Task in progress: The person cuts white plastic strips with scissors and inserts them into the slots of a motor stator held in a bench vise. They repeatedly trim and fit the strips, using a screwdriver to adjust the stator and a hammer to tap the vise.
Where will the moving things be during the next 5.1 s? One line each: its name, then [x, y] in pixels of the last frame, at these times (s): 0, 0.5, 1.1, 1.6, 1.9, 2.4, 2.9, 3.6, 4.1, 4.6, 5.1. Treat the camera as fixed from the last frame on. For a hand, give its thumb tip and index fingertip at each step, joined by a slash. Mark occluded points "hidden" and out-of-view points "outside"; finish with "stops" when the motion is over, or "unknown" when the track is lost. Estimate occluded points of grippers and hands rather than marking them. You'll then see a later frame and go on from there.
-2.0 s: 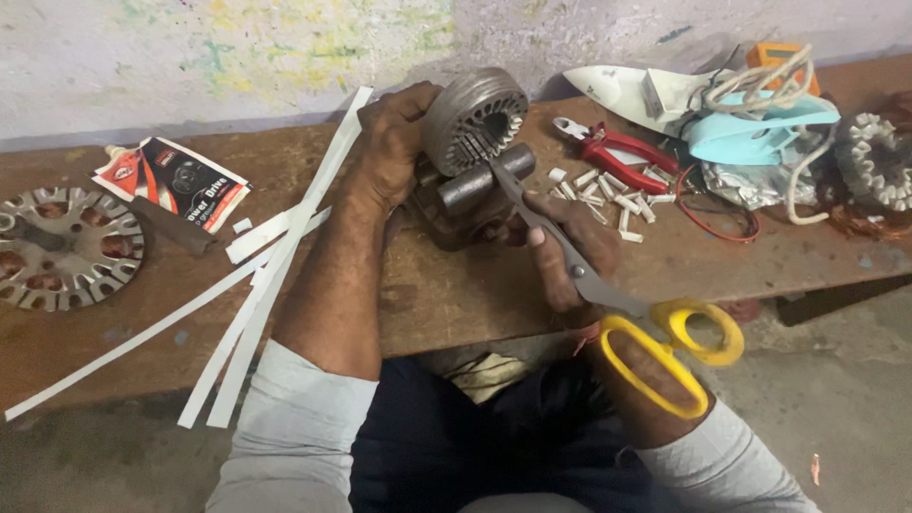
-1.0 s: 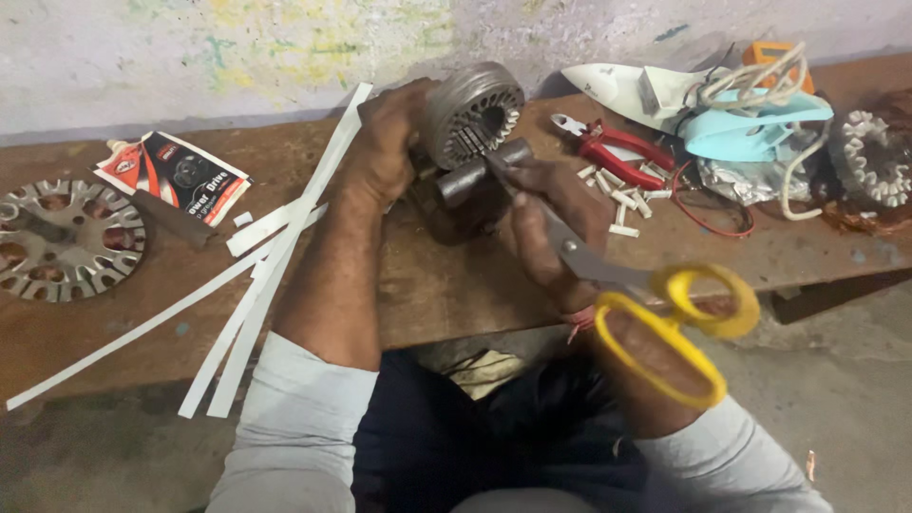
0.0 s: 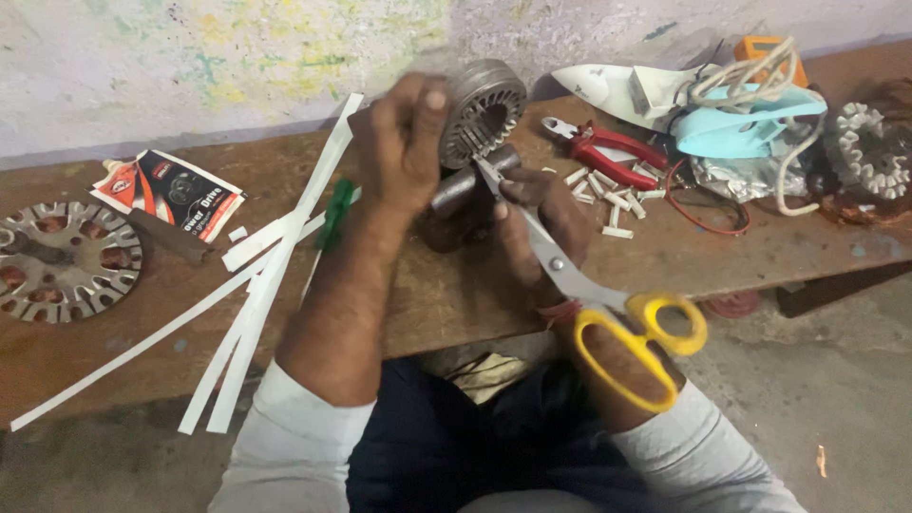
yellow-handled scissors: [591, 291] [597, 285] [598, 286] [625, 286] [688, 246] [204, 140] outside outside [379, 4] [367, 2] [354, 2]
left hand: [441, 81]/[458, 97] [466, 122]/[448, 89] [472, 119]/[457, 99] [472, 115]/[451, 80] [460, 235]/[434, 171] [241, 165]/[267, 162] outside outside [436, 57]/[403, 2] [423, 46]/outside [416, 53]/[382, 1]
right hand: [505, 202]/[514, 185] [502, 190]/[511, 179] [508, 192]/[518, 184] [526, 198]/[523, 185] [529, 252]/[545, 274] [496, 243]/[510, 209] [455, 196]/[570, 86] [460, 185]/[561, 77] stops

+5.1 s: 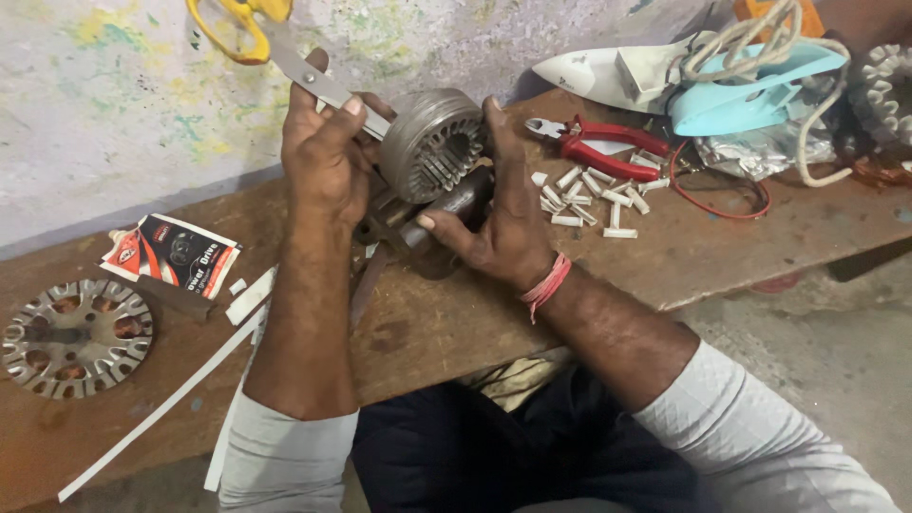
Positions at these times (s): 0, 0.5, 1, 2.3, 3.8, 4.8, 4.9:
yellow-handled scissors: [292, 63] [312, 65] [323, 58] [576, 194] [576, 216] [538, 167] [518, 178]
left hand: [359, 102]/[325, 52] [386, 113]/[377, 79] [401, 115]/[398, 103] [529, 292]/[513, 287] [426, 185]/[377, 139] [368, 236]/[341, 201] [364, 235]/[346, 202]
right hand: [424, 221]/[500, 108] [453, 187]/[495, 107] [458, 182]/[473, 127] [552, 226]/[514, 238] [528, 232]/[525, 253] [534, 194]/[541, 151] [510, 195]/[525, 169]

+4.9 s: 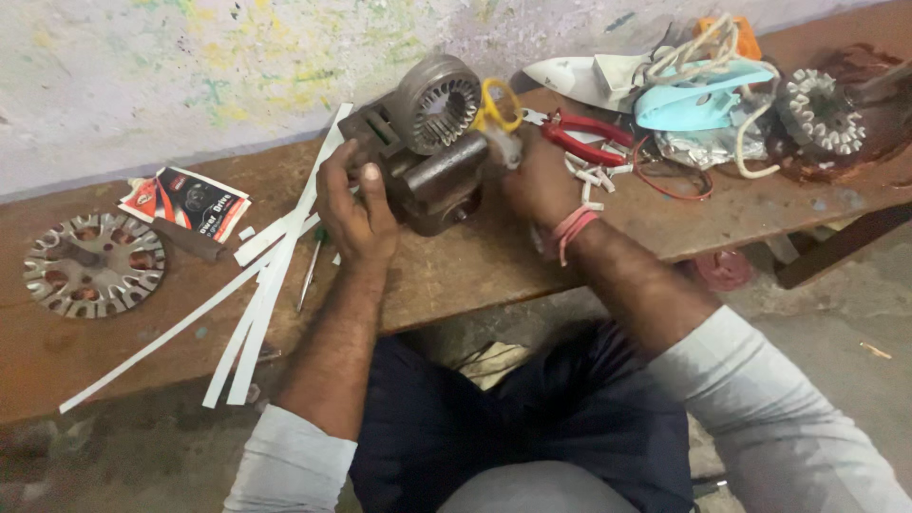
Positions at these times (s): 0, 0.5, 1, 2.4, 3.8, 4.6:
yellow-handled scissors: [503, 145] [487, 165] stops
small folded white plastic piece: hidden hidden [579, 203] [497, 213] [493, 219] [496, 229]
left hand: [371, 167]/[356, 143] [367, 164]/[355, 147] [357, 166]/[342, 145] [486, 215]/[482, 205] [476, 221]/[471, 209] [482, 233]/[477, 226]
right hand: [496, 159]/[509, 139] [517, 172]/[510, 147] [583, 208]/[580, 198] [494, 221]/[501, 207] [507, 226]/[505, 223] [518, 231]/[513, 230]

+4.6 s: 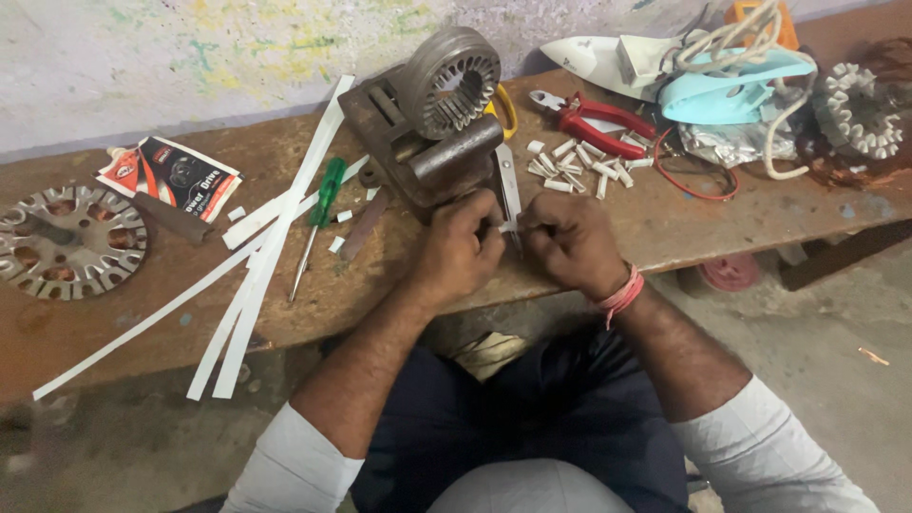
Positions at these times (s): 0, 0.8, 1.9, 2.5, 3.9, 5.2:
yellow-handled scissors: [504, 157] [504, 146] [642, 202] [637, 207] [643, 240] [642, 256]
small folded white plastic piece: [509, 227] [488, 244] [483, 240] [484, 237] [483, 235] [497, 245]
left hand: [496, 233]/[491, 225] [475, 238]/[467, 208] [504, 290]/[494, 242] [509, 289]/[491, 250] [511, 291]/[487, 239] [510, 289]/[487, 223]
right hand: [535, 233]/[530, 231] [525, 221]/[499, 207] [558, 232]/[527, 198] [533, 236]/[537, 224] [535, 259]/[520, 230] [531, 282]/[513, 250]

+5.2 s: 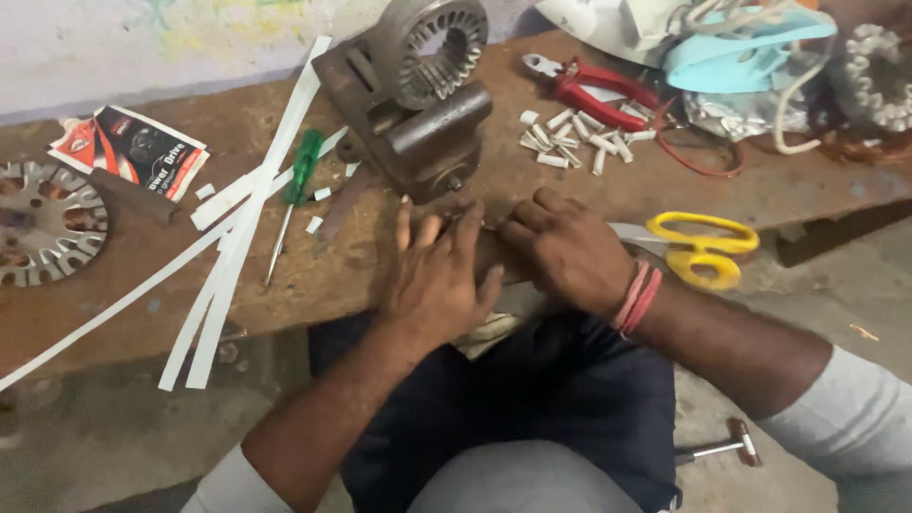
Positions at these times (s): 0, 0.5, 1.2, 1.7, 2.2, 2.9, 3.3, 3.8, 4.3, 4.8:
yellow-handled scissors: [638, 237] [681, 218] [672, 194] [668, 190] [673, 190] [653, 228] [654, 235] [652, 240] [659, 228] [617, 179]
small folded white plastic piece: [484, 224] [509, 219] [508, 211] [509, 211] [509, 212] [501, 208] [507, 216] [505, 207] [508, 210] [515, 261]
left hand: [498, 270]/[474, 199] [536, 291]/[527, 228] [531, 301]/[535, 232] [530, 300]/[529, 240] [540, 310]/[529, 246] [539, 302]/[529, 247] [482, 237]/[493, 173] [479, 233]/[497, 178] [491, 243]/[497, 183] [516, 303]/[510, 274]
right hand: [520, 263]/[501, 229] [553, 217]/[542, 189] [527, 207]/[536, 203] [525, 209]/[538, 204] [535, 189]/[528, 174] [527, 263]/[512, 217] [536, 251]/[518, 218] [532, 249]/[514, 217] [555, 252]/[529, 214] [524, 227]/[496, 200]

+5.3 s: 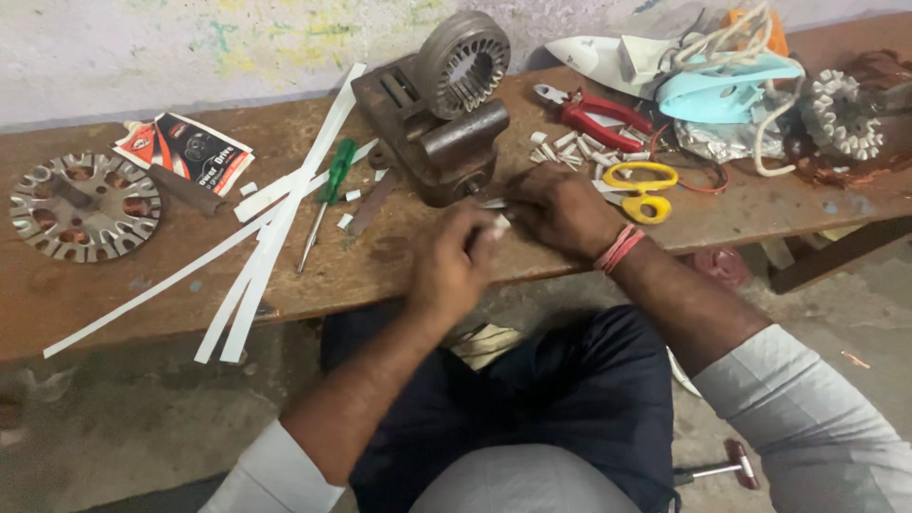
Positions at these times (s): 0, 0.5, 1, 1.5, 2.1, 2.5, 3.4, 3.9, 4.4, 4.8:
small folded white plastic piece: [500, 224] [480, 217] [500, 222] [495, 221] [486, 215] [474, 114] [461, 109] [462, 110] [463, 105] [468, 105]
left hand: [493, 233]/[489, 224] [475, 215]/[471, 188] [494, 223]/[489, 209] [486, 211]/[482, 205] [471, 221]/[478, 204] [399, 92]/[390, 49] [423, 105]/[418, 82] [425, 106]/[422, 90] [426, 105]/[423, 90] [470, 133]/[404, 55]
right hand: [516, 216]/[505, 194] [490, 231]/[485, 209] [501, 225]/[509, 215] [500, 243]/[500, 207] [500, 229]/[502, 210] [476, 129]/[488, 120] [468, 122]/[475, 114] [467, 116]/[470, 121] [464, 114]/[474, 103] [494, 90]/[515, 84]

